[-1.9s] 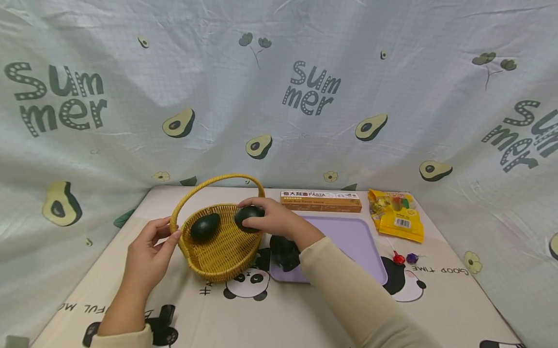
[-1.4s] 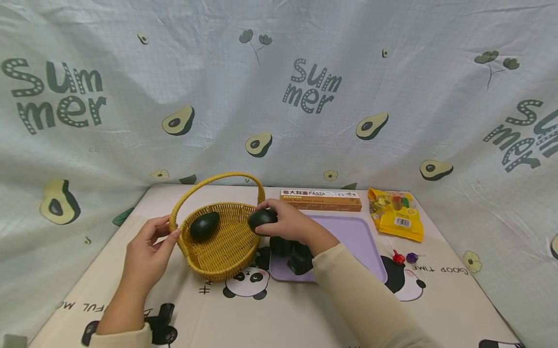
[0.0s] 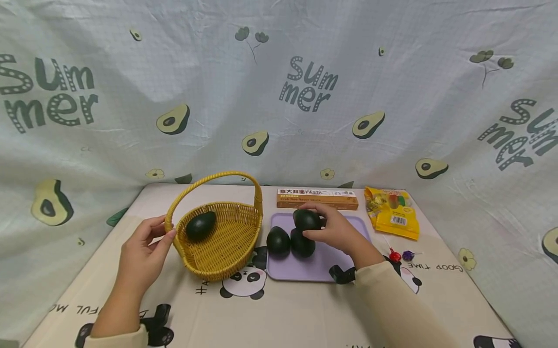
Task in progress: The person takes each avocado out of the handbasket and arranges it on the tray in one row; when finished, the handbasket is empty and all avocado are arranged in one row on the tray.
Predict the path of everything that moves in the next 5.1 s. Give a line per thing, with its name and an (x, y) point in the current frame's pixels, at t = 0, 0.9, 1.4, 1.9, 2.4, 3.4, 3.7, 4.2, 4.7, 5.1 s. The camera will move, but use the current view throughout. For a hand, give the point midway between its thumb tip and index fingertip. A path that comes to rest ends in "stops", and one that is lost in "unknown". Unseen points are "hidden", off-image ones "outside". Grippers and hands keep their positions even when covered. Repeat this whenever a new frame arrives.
dark green avocado: (308, 220) (326, 233) (327, 238) (326, 241) stops
right hand: (297, 221) (316, 232) (318, 236) (317, 239) (318, 237) (306, 223) (294, 220) (271, 211) (245, 211) (230, 210)

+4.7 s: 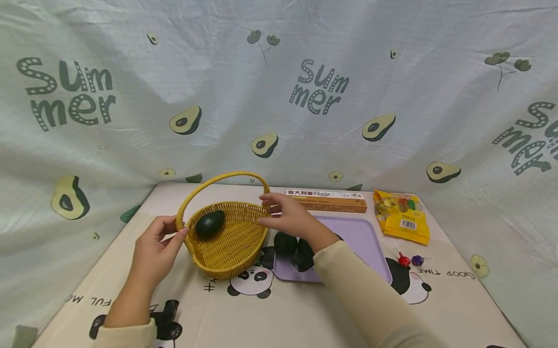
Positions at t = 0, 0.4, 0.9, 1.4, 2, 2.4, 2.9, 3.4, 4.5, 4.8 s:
dark green avocado: (210, 224) (210, 224) (210, 224) (210, 224) (209, 226) (208, 226) (206, 232) (214, 237) (231, 202) (245, 206)
right hand: (254, 211) (238, 209) (226, 210) (216, 211) (208, 213) (201, 215) (191, 226) (199, 230) (217, 206) (233, 208)

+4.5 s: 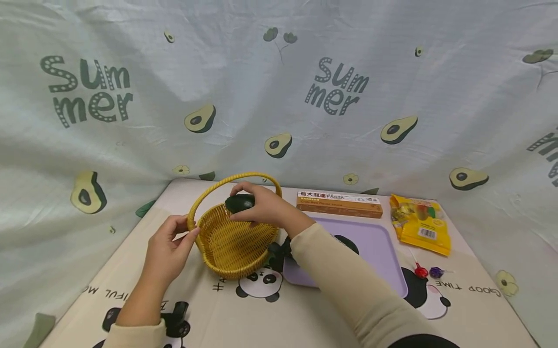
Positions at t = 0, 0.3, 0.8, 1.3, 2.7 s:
dark green avocado: (241, 204) (254, 208) (284, 218) (313, 218) (373, 241)
right hand: (226, 207) (243, 210) (274, 220) (303, 218) (360, 239)

